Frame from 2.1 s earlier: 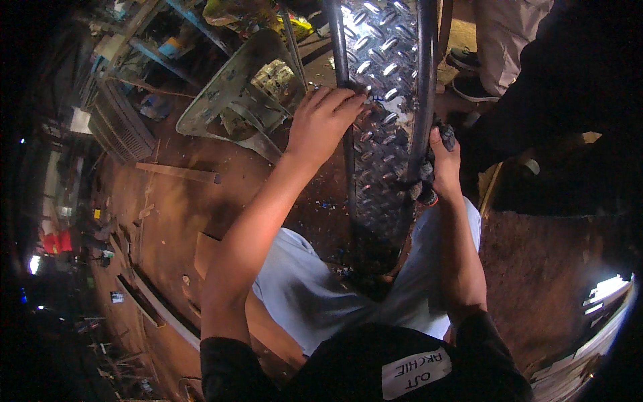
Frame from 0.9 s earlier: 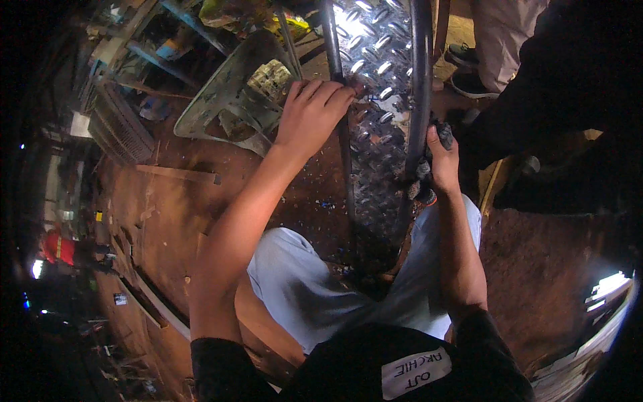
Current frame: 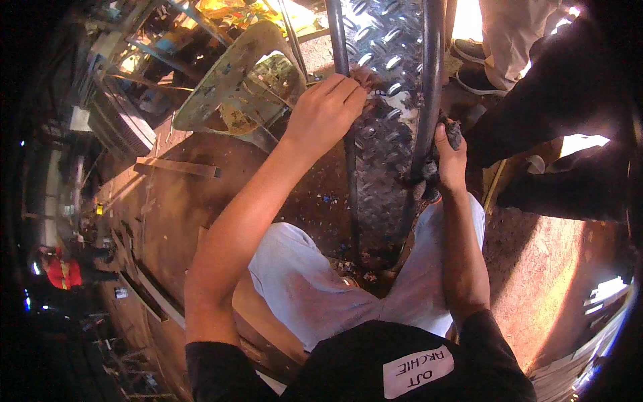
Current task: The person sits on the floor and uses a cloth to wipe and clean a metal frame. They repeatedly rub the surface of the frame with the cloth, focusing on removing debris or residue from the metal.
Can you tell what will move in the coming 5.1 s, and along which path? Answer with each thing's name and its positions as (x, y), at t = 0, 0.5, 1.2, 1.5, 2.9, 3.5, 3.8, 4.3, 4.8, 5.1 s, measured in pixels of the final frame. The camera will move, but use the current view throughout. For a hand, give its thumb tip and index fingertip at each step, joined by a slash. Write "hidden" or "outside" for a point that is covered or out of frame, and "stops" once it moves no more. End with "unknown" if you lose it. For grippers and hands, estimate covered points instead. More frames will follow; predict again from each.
left hand: (359, 105)/(358, 94) (347, 98)/(333, 85) (366, 92)/(355, 85) (366, 98)/(356, 83) (367, 97)/(357, 90) (367, 98)/(357, 91) (367, 94)/(357, 89) (365, 99)/(353, 91) (368, 96)/(355, 88) (367, 101)/(354, 87)

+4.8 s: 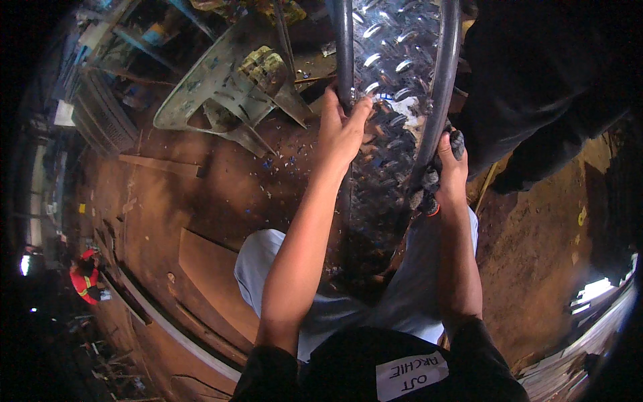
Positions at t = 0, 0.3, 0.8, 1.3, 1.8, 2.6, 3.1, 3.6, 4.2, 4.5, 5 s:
diamond-plate metal frame with tube edges: (391, 124) (390, 124) (388, 125) (383, 125) (383, 126) (394, 100) (401, 101) (404, 103) (406, 107) stops
gray work glove rag with orange cuff: (431, 178) (432, 177) (432, 178) (429, 177) (428, 177) (380, 153) (381, 149) stops
left hand: (368, 98)/(353, 88) (366, 104)/(352, 88) (359, 107)/(333, 89) (357, 109)/(354, 105) (357, 112)/(352, 108) (353, 137)/(348, 123) (368, 119)/(358, 101) stops
right hand: (442, 132)/(432, 133) (443, 131)/(432, 131) (441, 132)/(431, 131) (439, 133)/(428, 131) (435, 132)/(424, 132) (375, 159)/(379, 102) (380, 147)/(384, 98) (382, 143)/(390, 103) (383, 148)/(387, 101) (386, 146)/(389, 103) (386, 140)/(388, 99)

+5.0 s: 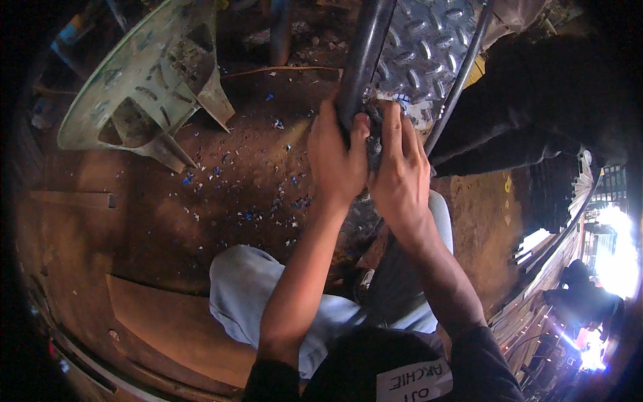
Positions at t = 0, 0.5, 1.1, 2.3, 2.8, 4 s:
diamond-plate metal frame with tube edges: (410, 111) (403, 108) (400, 117) (397, 126) stops
gray work glove rag with orange cuff: (374, 151) (386, 168) (381, 175) (388, 174) stops
left hand: (363, 117)/(341, 93) (381, 137)/(345, 93) (369, 148)/(349, 129) (375, 126)/(336, 90) (374, 125)/(338, 90) (373, 121)/(338, 92)
right hand: (381, 143)/(392, 100) (375, 158)/(397, 110) (395, 141)/(400, 98) (396, 101)/(389, 86) (397, 93)/(394, 83) (393, 92)/(390, 80)

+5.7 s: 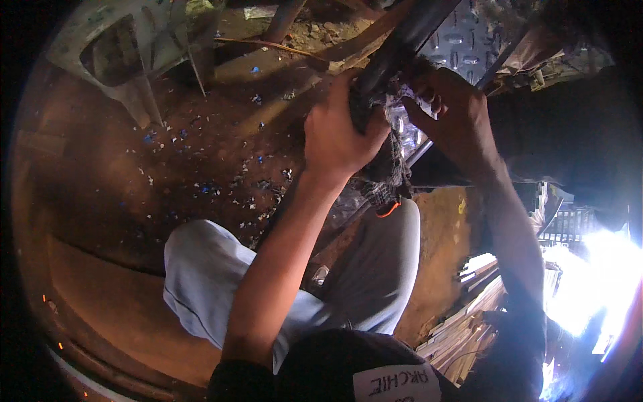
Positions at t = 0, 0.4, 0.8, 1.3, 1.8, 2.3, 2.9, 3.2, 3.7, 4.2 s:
left hand: (383, 113)/(356, 74) (379, 108)/(359, 70) (380, 110)/(360, 70) (378, 110)/(359, 71) (375, 109)/(360, 70) (374, 108)/(358, 71) (372, 107)/(354, 71) (372, 108)/(356, 70) (369, 107)/(356, 70) (367, 108)/(357, 72)

